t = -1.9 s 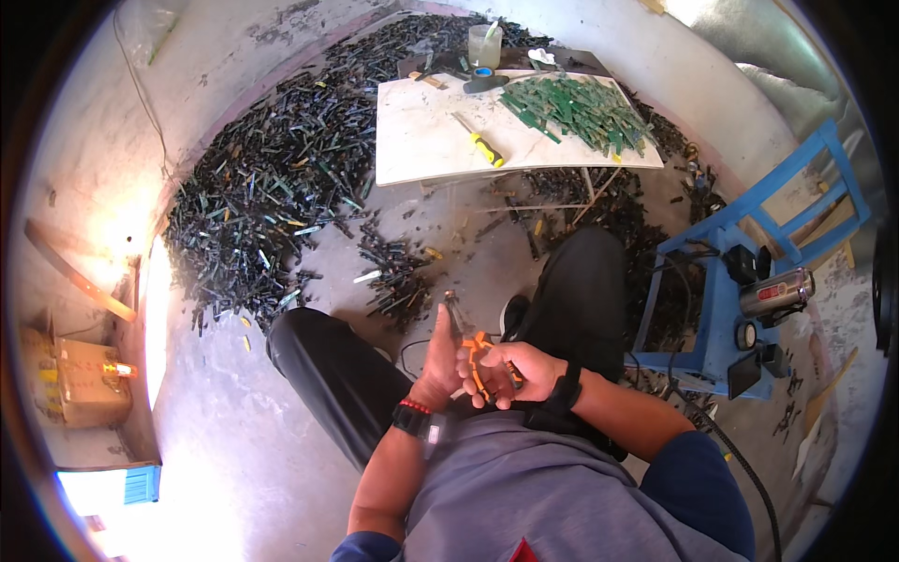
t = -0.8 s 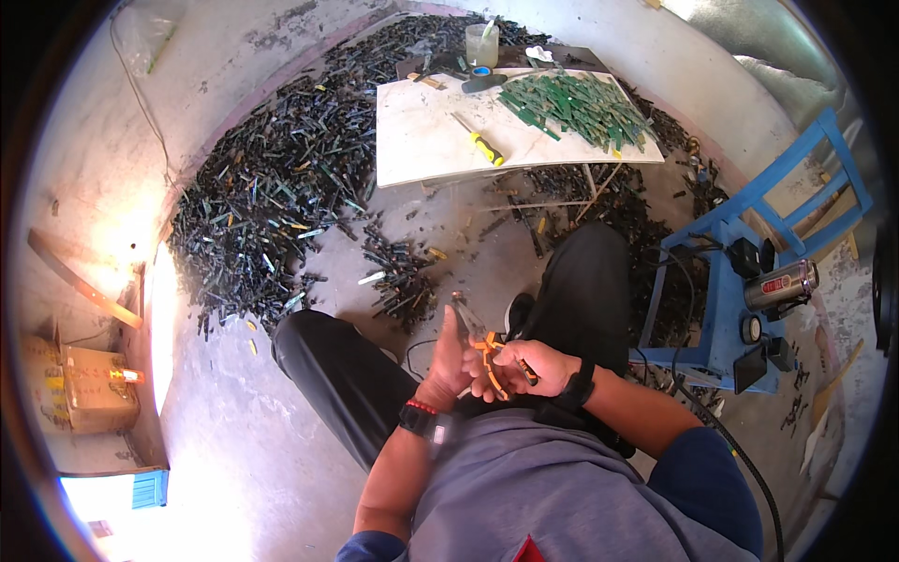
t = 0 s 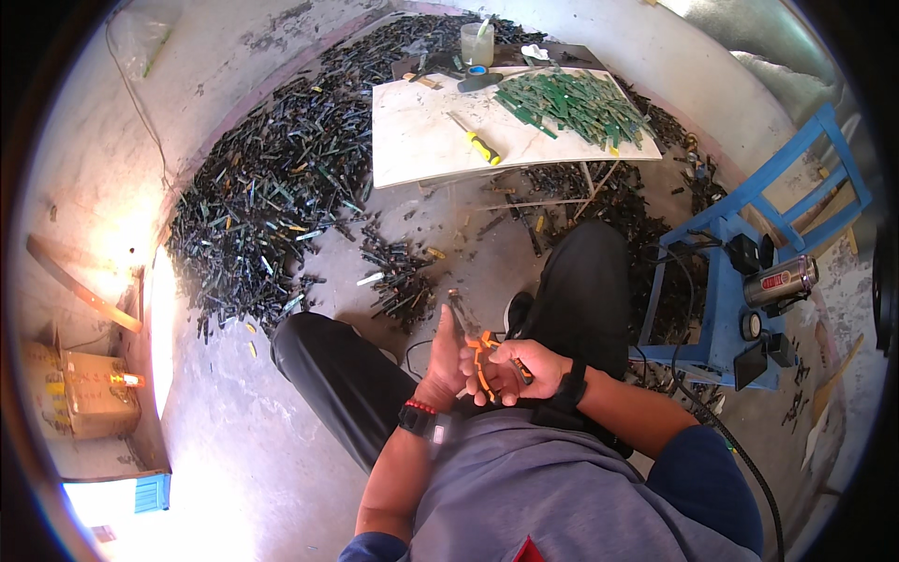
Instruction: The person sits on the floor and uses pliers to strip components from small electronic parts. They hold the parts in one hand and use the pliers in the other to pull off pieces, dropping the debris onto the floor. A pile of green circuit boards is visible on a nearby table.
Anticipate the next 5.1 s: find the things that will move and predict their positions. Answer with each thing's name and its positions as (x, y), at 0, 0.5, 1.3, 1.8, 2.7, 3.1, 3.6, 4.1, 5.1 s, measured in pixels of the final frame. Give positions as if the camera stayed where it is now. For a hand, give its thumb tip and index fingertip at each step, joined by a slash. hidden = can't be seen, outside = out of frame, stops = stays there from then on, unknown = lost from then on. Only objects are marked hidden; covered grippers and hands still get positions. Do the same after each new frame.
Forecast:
right hand: (494, 357)/(468, 364) (496, 357)/(473, 362) (494, 358)/(474, 367) (487, 357)/(467, 365) (496, 355)/(475, 361) (498, 353)/(475, 349) (496, 351)/(474, 362) (498, 353)/(489, 366) (504, 356)/(479, 373)

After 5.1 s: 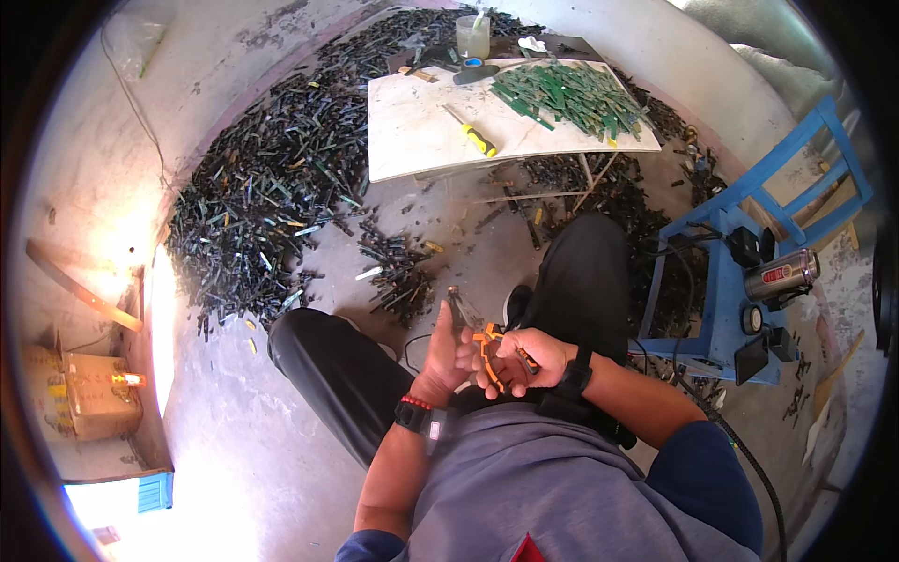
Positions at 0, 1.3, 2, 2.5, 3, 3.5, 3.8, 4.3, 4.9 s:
left hand: (442, 300)/(463, 332) (441, 302)/(468, 339) (445, 302)/(469, 338) (446, 302)/(477, 333) (444, 302)/(479, 328) (445, 303)/(469, 336) (443, 304)/(468, 339) (447, 304)/(471, 342) (446, 304)/(481, 337)
right hand: (501, 350)/(476, 368) (497, 354)/(486, 367) (497, 363)/(481, 377) (493, 355)/(470, 363) (491, 351)/(470, 363) (502, 354)/(473, 349) (503, 355)/(477, 354) (510, 366)/(490, 374) (498, 359)/(476, 363)

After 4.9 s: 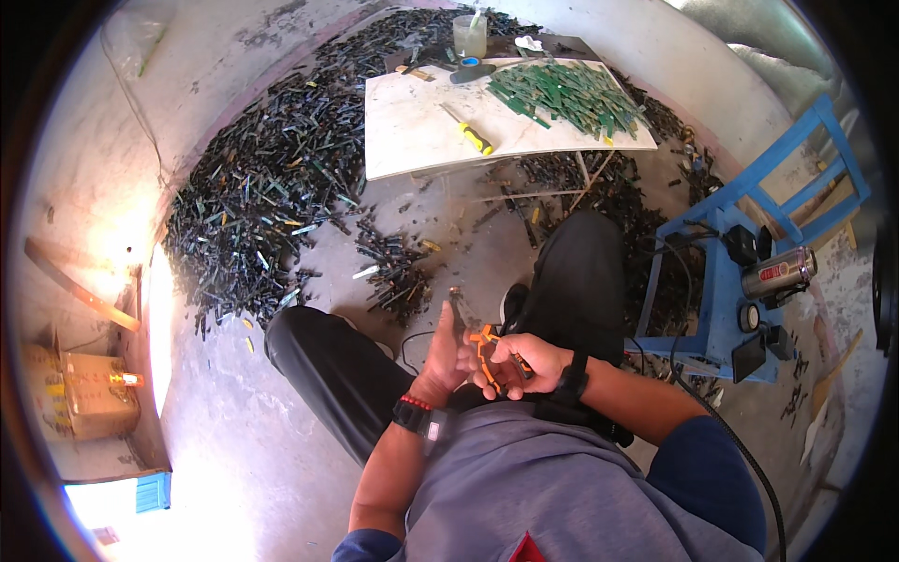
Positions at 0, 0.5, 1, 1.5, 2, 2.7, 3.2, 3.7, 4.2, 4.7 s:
left hand: (443, 301)/(478, 334) (441, 303)/(467, 339) (445, 306)/(464, 342) (434, 302)/(452, 337) (435, 301)/(458, 335) (439, 300)/(461, 335) stops
right hand: (494, 355)/(472, 360) (500, 355)/(483, 363) (508, 355)/(500, 365) (508, 355)/(497, 363) (494, 361)/(477, 370) (492, 356)/(472, 363) (503, 355)/(492, 365) (500, 352)/(488, 364) (503, 350)/(490, 355) (503, 360)/(487, 370)

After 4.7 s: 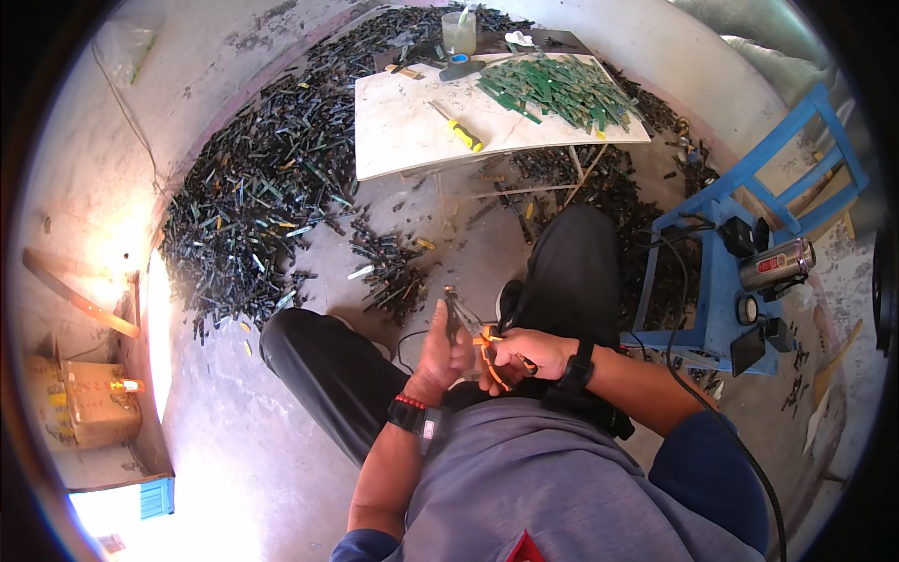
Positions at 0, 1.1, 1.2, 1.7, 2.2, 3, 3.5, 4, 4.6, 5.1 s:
orange and black pliers: (483, 339) (481, 336) (481, 337) (487, 336) (490, 336) (491, 334) (493, 334) (487, 337) (476, 336) (489, 227)
small black electronic strip: (451, 311) (452, 310) (451, 310) (453, 311) (455, 312) (456, 314) (456, 316) (447, 309) (449, 310) (426, 286)
left hand: (437, 302)/(455, 341) (437, 302)/(456, 342) (437, 302)/(456, 342) (441, 304)/(459, 342) (442, 303)/(458, 342) (444, 304)/(462, 343) (444, 307)/(460, 344) (434, 301)/(451, 340) (433, 302)/(455, 337) (413, 280)/(433, 315)
right hand: (497, 358)/(482, 369) (493, 349)/(479, 364) (491, 350)/(478, 365) (495, 351)/(484, 363) (503, 353)/(489, 367) (505, 350)/(493, 364) (507, 358)/(508, 366) (501, 359)/(486, 370) (486, 356)/(477, 372) (496, 248)/(506, 255)

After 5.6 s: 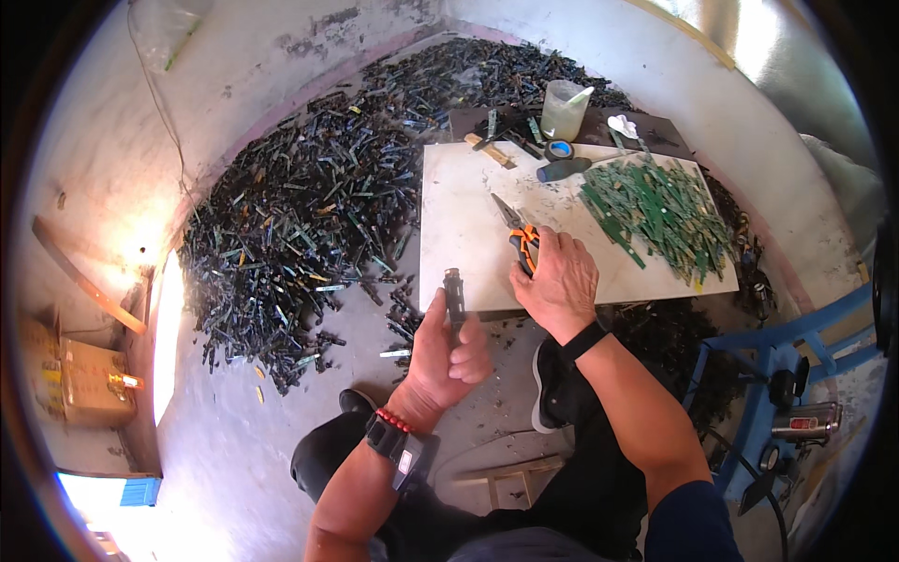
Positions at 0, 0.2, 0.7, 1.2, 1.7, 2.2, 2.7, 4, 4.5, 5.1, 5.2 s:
orange and black pliers: (524, 233) (507, 230) (498, 236) stops
yellow and black screwdriver: (553, 259) (553, 259) (553, 259) (544, 293) (398, 429) (582, 275) (677, 323) (532, 279) (509, 294) (511, 267) (513, 261)
small black electronic strip: (454, 298) (451, 295) (440, 296) (454, 298) (466, 307) (439, 302) (458, 305) (465, 313) stops
left hand: (440, 295)/(460, 341) (438, 287)/(457, 327) (431, 290)/(448, 328) (442, 288)/(464, 326) (454, 295)/(476, 334) (425, 292)/(448, 330) (445, 291)/(466, 335) (450, 305)/(468, 344) stops
right hand: (524, 266)/(543, 243) (514, 260)/(530, 234) (550, 273)/(570, 243) (543, 291)/(542, 282) (403, 456)/(399, 405) (593, 265)/(566, 273) (670, 328)/(675, 301) (544, 277)/(539, 277) (514, 303)/(520, 294) (513, 258)/(518, 269) (514, 248)/(518, 266)

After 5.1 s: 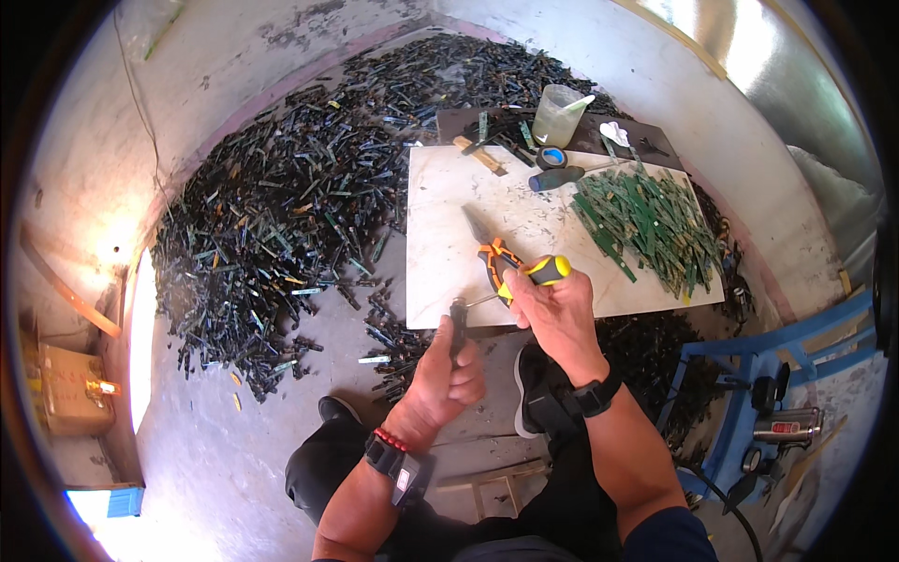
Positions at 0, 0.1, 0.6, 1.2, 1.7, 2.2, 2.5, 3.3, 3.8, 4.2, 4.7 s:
orange and black pliers: (492, 250) (492, 250) (492, 250) (492, 250) (492, 250) (492, 250) (492, 250) (492, 250) (480, 264) (491, 310) (494, 334)
yellow and black screwdriver: (511, 289) (513, 283) (508, 296) (507, 278) (508, 279) (534, 258) (531, 249) (540, 256) stops
small black electronic strip: (458, 326) (457, 326) (452, 326) (454, 324) (454, 330) (443, 319) (445, 315) (436, 315) (430, 315) (435, 316) (442, 323)
left hand: (443, 318)/(460, 362) (442, 317)/(458, 362) (436, 319)/(450, 362) (438, 315)/(454, 360) (439, 320)/(453, 365) (428, 313)/(441, 355) (430, 311)/(442, 355) unknown
right hand: (509, 276)/(513, 286) (510, 265)/(512, 284) (498, 287)/(502, 291) (502, 261)/(501, 277) (505, 255)/(506, 269) (531, 245)/(533, 247) (526, 260)/(530, 232) (507, 298)/(519, 260) (528, 291)/(500, 288) (525, 369)/(503, 323) (516, 383)/(490, 356)

